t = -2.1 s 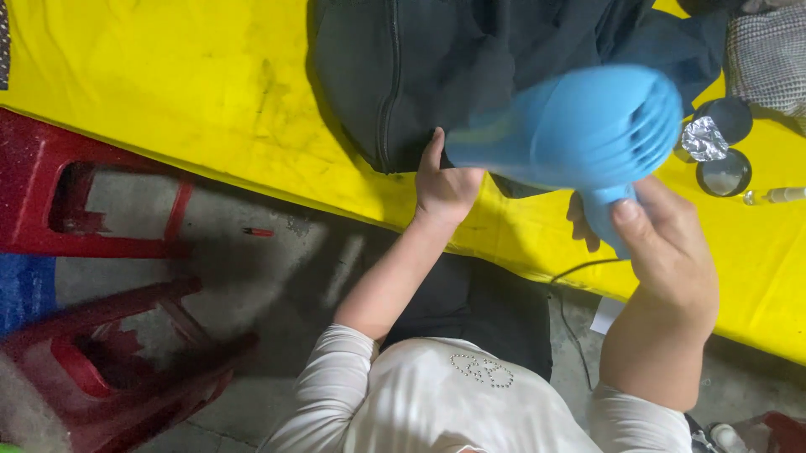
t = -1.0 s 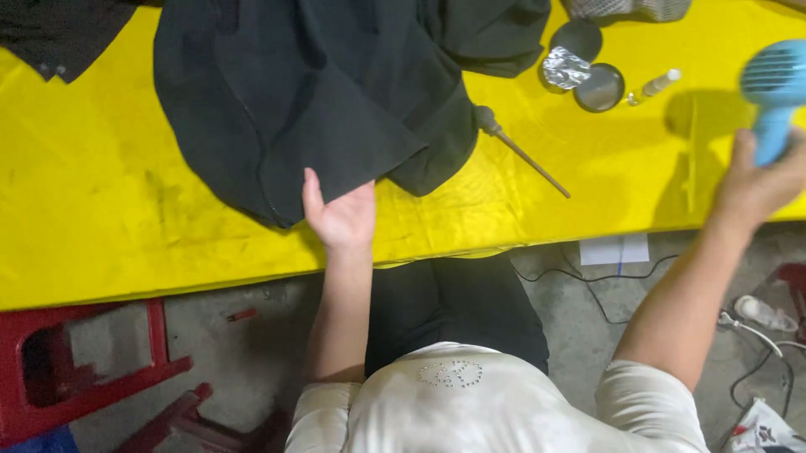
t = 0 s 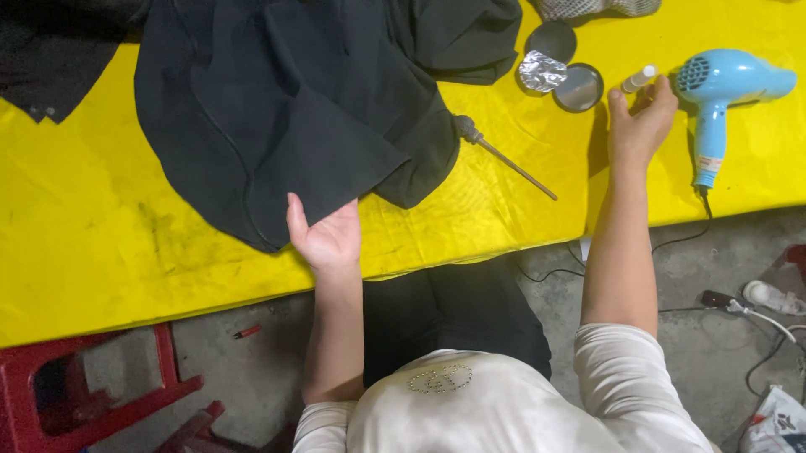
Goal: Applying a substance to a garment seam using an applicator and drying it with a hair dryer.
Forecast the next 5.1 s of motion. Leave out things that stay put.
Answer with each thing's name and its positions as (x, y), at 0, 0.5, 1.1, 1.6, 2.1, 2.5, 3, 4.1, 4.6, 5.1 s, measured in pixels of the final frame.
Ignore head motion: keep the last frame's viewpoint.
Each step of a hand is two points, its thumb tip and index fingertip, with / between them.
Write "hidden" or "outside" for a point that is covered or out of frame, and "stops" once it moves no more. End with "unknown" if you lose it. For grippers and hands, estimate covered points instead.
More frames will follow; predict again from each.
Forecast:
dark gray zip jacket: (309, 98) (303, 102) (281, 123) (275, 129) (288, 130) (291, 133) (281, 141) (279, 151) (286, 151) (285, 148)
stick applicator with gray padded tip: (502, 156) (500, 150) (579, 81) (579, 66) (503, 100) (324, 194) (288, 199) (299, 211) (313, 194) (341, 177)
left hand: (287, 192)/(300, 155) (280, 187)/(288, 157) (276, 198)/(292, 161) (244, 202)/(263, 166) (277, 188)/(278, 169) (227, 216)/(237, 189) (207, 231)/(227, 200) (214, 231)/(229, 200) (218, 229)/(235, 196) (207, 226)/(226, 191)
right hand: (617, 89)/(658, 77) (537, 168)/(538, 169) (614, 102)/(612, 93) (628, 90)/(623, 88) (513, 161)/(507, 159) (380, 223)/(365, 209) (357, 220)/(322, 206) (362, 222)/(326, 209) (366, 223)/(325, 211) (388, 223)/(356, 206)

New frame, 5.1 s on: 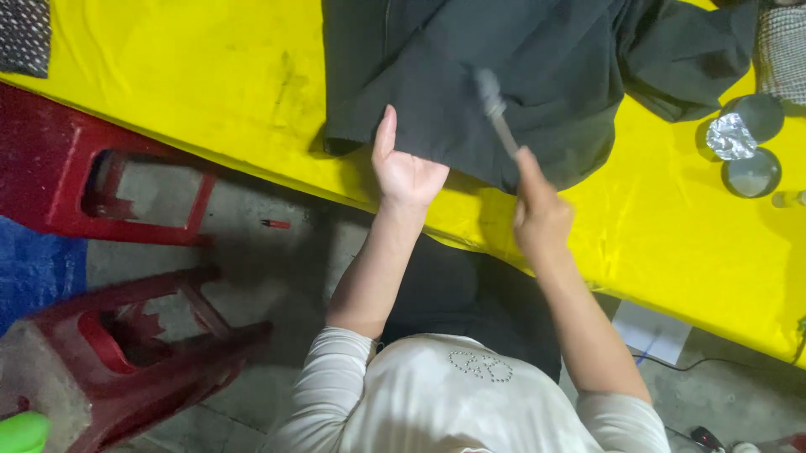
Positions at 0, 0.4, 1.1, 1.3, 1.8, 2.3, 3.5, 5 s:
dark gray zip jacket: (497, 69) (502, 67) (502, 67) (507, 69) (507, 67) (501, 68) (530, 43) (475, 58)
stick applicator with gray padded tip: (502, 128) (502, 131) (508, 153) (462, 138) (493, 96) (491, 149) (651, 179) (651, 179)
small spray bottle with white top: (796, 199) (796, 199) (796, 199) (796, 199) (796, 199) (796, 199) outside hidden
left hand: (384, 101)/(415, 80) (391, 103)/(421, 81) (395, 105)/(424, 83) (404, 108)/(433, 86) (417, 112)/(446, 89) (405, 108)/(434, 83) (445, 109)/(471, 83) (423, 123)/(465, 114)
right hand: (518, 195)/(508, 162) (523, 194)/(518, 157) (522, 214)/(518, 181) (506, 191)/(495, 158) (522, 172)/(509, 130) (521, 204)/(511, 172) outside (469, 124)/(468, 100)

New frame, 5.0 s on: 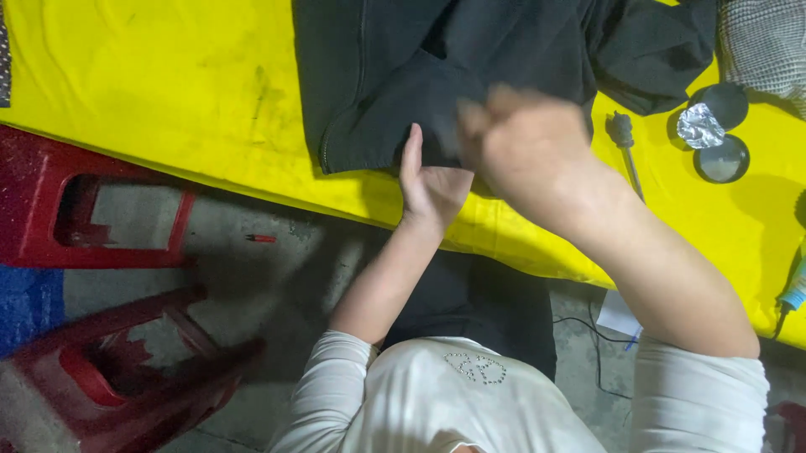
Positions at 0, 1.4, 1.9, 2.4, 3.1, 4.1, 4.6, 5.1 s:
blue hair dryer: (796, 282) (796, 282) outside outside (579, 134) outside outside outside
dark gray zip jacket: (460, 60) (525, 44) (509, 50) (475, 80) (455, 61) (490, 54) hidden hidden
left hand: (410, 128)/(452, 117) (452, 112)/(469, 89) (446, 118)/(471, 90) (429, 127)/(459, 102) (469, 144)/(438, 121) (443, 54)/(475, 25) unknown
right hand: (459, 129)/(458, 106) (771, 186)/outside outside (803, 254)/(766, 253) (582, 198)/(566, 157) outside outside outside

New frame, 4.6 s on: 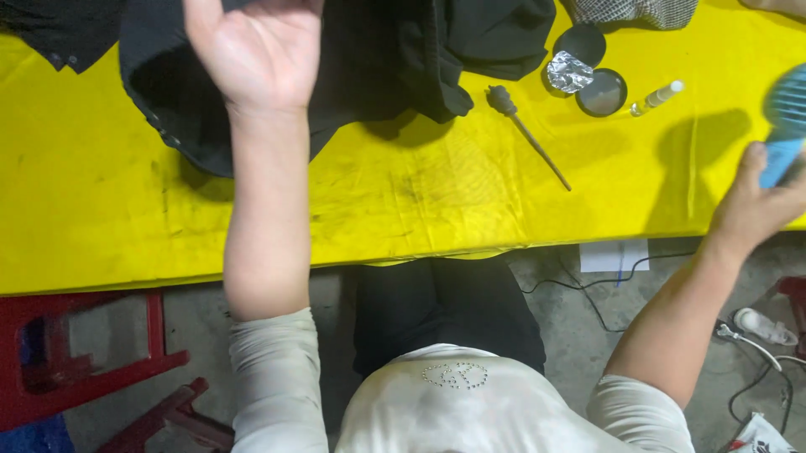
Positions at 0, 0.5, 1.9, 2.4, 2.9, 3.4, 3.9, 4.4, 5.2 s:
blue hair dryer: (791, 113) (741, 97) (630, 118) stops
dark gray zip jacket: hidden hidden (340, 34) (323, 50) (309, 61) (300, 74) (312, 70) stops
stick applicator with gray padded tip: (528, 136) (528, 136) (612, 78) (609, 76) (524, 79) (399, 78) (376, 142) (435, 106) (416, 106)
right hand: (761, 149)/(768, 152) (702, 133)/(730, 145) (632, 99)/(630, 93) (632, 95)/(630, 87) (541, 131)/(534, 121) (425, 118)/(403, 95) (424, 160)/(400, 139) (456, 149)/(438, 124) (437, 146)/(416, 119)

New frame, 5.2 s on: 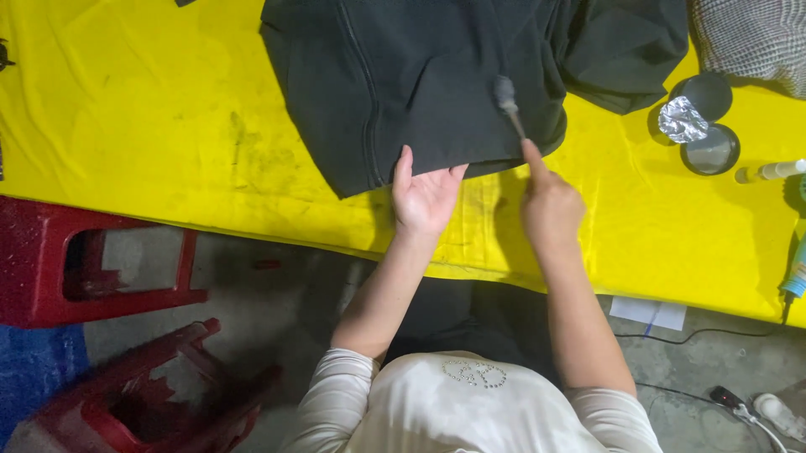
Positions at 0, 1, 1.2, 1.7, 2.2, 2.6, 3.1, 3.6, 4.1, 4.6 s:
dark gray zip jacket: (431, 78) (434, 83) (437, 84) (450, 73) (505, 48) (469, 44) (424, 84) (412, 76) (420, 73) (451, 65)
stick applicator with gray padded tip: (519, 128) (489, 172) (506, 137) (599, 162) (648, 172) stops
small spray bottle with white top: (781, 170) (781, 170) (781, 170) (781, 170) (781, 170) (787, 168) (529, 75) (450, 17) (458, 104) outside
left hand: (399, 138)/(427, 112) (426, 145)/(449, 121) (422, 150)/(442, 122) (420, 138)/(446, 115) (386, 65)/(435, 56) (370, 75)/(402, 45) (413, 129)/(432, 100) (420, 131)/(441, 122) (419, 126)/(451, 105) (431, 125)/(458, 100)
right hand: (531, 176)/(518, 144) (517, 225)/(507, 194) (524, 188)/(512, 155) (601, 216)/(605, 189) (683, 200)/(698, 200) (783, 169)/outside (541, 97)/(536, 56) (467, 44)/(447, 6) (469, 108)/(457, 71) outside

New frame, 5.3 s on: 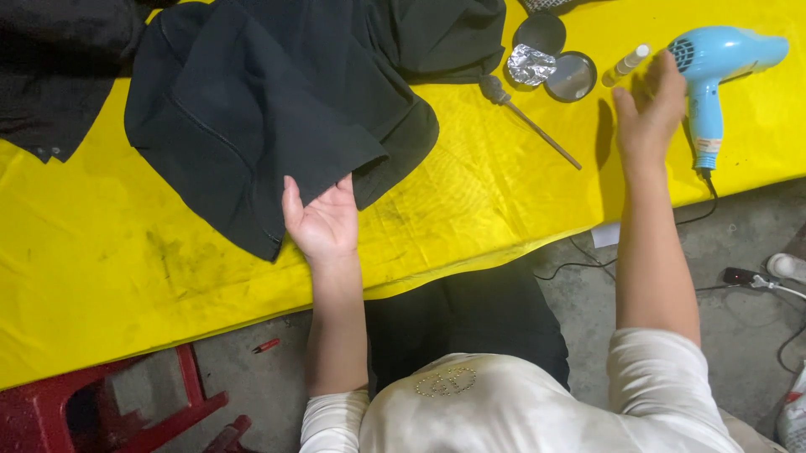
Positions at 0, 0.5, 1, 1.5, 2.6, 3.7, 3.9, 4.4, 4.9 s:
blue hair dryer: (712, 58) (712, 58) (706, 59) (547, 62) (353, 129) (769, 51) (738, 54) (722, 61) (722, 61)
dark gray zip jacket: (296, 103) (292, 105) (264, 132) (263, 149) (249, 147) (287, 101) (292, 93) (296, 84) (286, 106)
stick applicator with gray padded tip: (529, 121) (529, 121) (529, 121) (529, 121) (529, 121) (529, 121) (529, 121) (529, 121) (580, 70)
left hand: (284, 177)/(299, 144) (284, 181)/(302, 150) (276, 185)/(293, 154) (280, 188)/(296, 156) (281, 184)/(299, 153) (222, 129)/(242, 114) (167, 89)/(183, 68) (194, 110)/(207, 80) (266, 157)/(280, 126)
right hand: (617, 86)/(662, 55) (586, 131)/(605, 119) (692, 111)/(721, 113) (612, 141)/(602, 142) (411, 191)/(405, 181) (741, 100)/(754, 104) (709, 105)/(738, 114) (567, 131)/(587, 128) (604, 101)/(607, 95)

